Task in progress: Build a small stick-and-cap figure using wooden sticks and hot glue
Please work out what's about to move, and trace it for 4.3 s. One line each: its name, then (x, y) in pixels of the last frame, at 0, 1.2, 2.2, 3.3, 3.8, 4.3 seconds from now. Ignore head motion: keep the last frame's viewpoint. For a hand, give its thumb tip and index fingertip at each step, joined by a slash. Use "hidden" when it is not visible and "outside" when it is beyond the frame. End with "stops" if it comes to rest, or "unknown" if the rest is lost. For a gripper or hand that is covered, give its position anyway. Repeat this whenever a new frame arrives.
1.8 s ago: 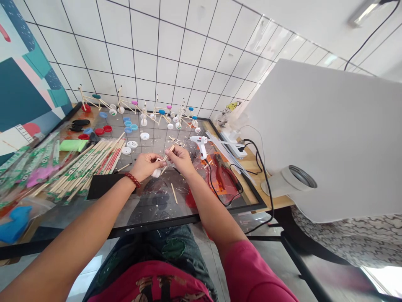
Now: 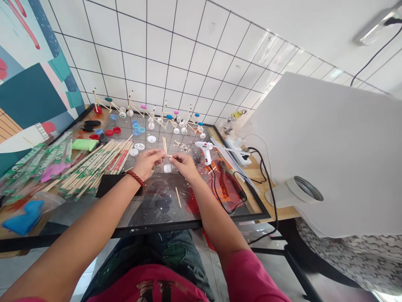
left hand: (168, 152)/(164, 154) (171, 156)/(167, 157) (177, 168)/(173, 167) (176, 161)/(169, 163) (173, 157)/(169, 160) (174, 158)/(169, 161)

